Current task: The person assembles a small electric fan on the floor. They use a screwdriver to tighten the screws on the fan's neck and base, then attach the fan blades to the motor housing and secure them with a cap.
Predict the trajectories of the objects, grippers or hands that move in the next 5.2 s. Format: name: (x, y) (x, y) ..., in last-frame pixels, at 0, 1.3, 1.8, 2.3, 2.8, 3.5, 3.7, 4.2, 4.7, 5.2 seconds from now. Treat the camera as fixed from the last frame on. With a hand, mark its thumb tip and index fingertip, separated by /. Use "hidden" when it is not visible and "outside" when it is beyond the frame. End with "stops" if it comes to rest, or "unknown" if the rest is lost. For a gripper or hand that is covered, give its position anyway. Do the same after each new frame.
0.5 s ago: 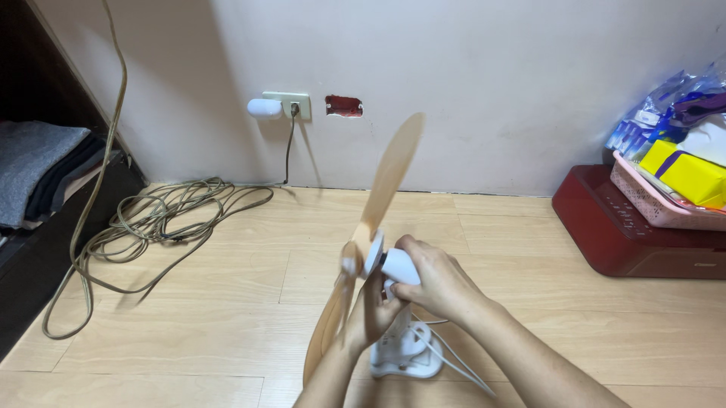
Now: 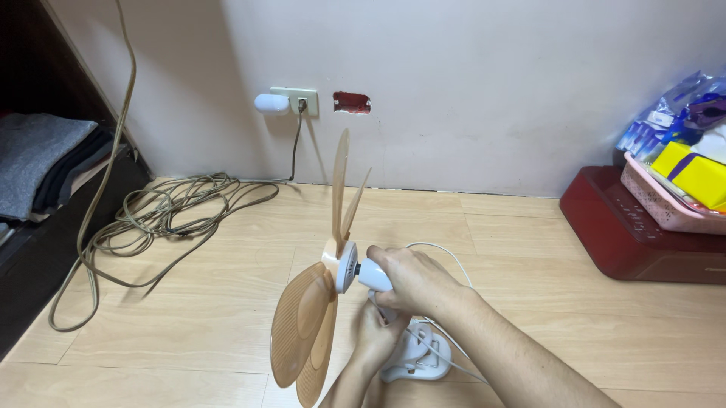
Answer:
white clip fan with tan blades: (363, 279) (330, 281) (331, 279) (378, 243) (447, 204) (484, 195) (499, 192) (490, 195) (482, 175) (454, 167)
left hand: (409, 311)/(402, 301) (384, 273)/(379, 268) (387, 272)/(381, 265) (449, 251)/(435, 240) (519, 195)/(491, 190) (560, 212)/(506, 197) (600, 236)/(539, 198) (552, 165)/(499, 152) (566, 244)/(523, 216) (497, 227)/(497, 225)
right hand: (382, 296)/(379, 269) (429, 293)/(486, 249) (433, 315)/(470, 292) (490, 259)/(520, 260) (566, 233)/(616, 216) (562, 245)/(603, 232) (554, 239)/(602, 235) (557, 249)/(600, 239) (543, 238)/(587, 235) (537, 219)/(544, 237)

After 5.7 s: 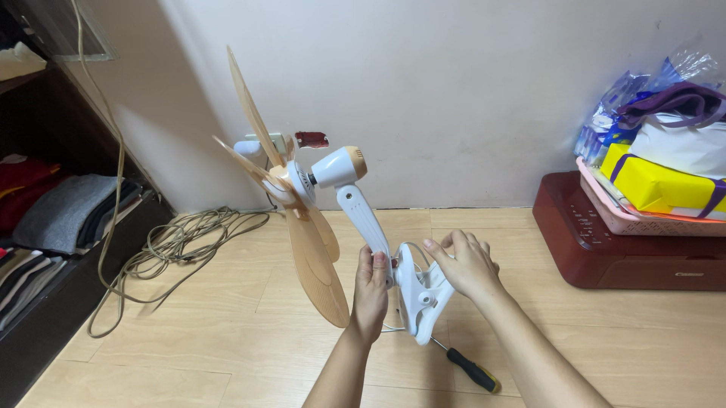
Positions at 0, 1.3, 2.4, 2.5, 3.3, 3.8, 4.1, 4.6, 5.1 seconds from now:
white clip fan with tan blades: (343, 202) (402, 242) (410, 241) (411, 243) (416, 230) (402, 245) (370, 265) (343, 288) (365, 299)
left hand: (380, 251)/(388, 243) (412, 312)/(404, 314) (382, 325)/(369, 300) (357, 329)/(351, 316) (375, 347)/(359, 326) (386, 352)/(351, 343) (363, 376)/(305, 363) (338, 393)/(281, 387) (354, 394)/(298, 377)
right hand: (424, 244)/(446, 247) (431, 212)/(414, 215) (394, 276)/(391, 266) (398, 275)/(395, 266) (390, 265)/(404, 251) (382, 285)/(396, 264) (360, 320)/(367, 287) (399, 336)/(403, 323) (434, 346)/(439, 338)

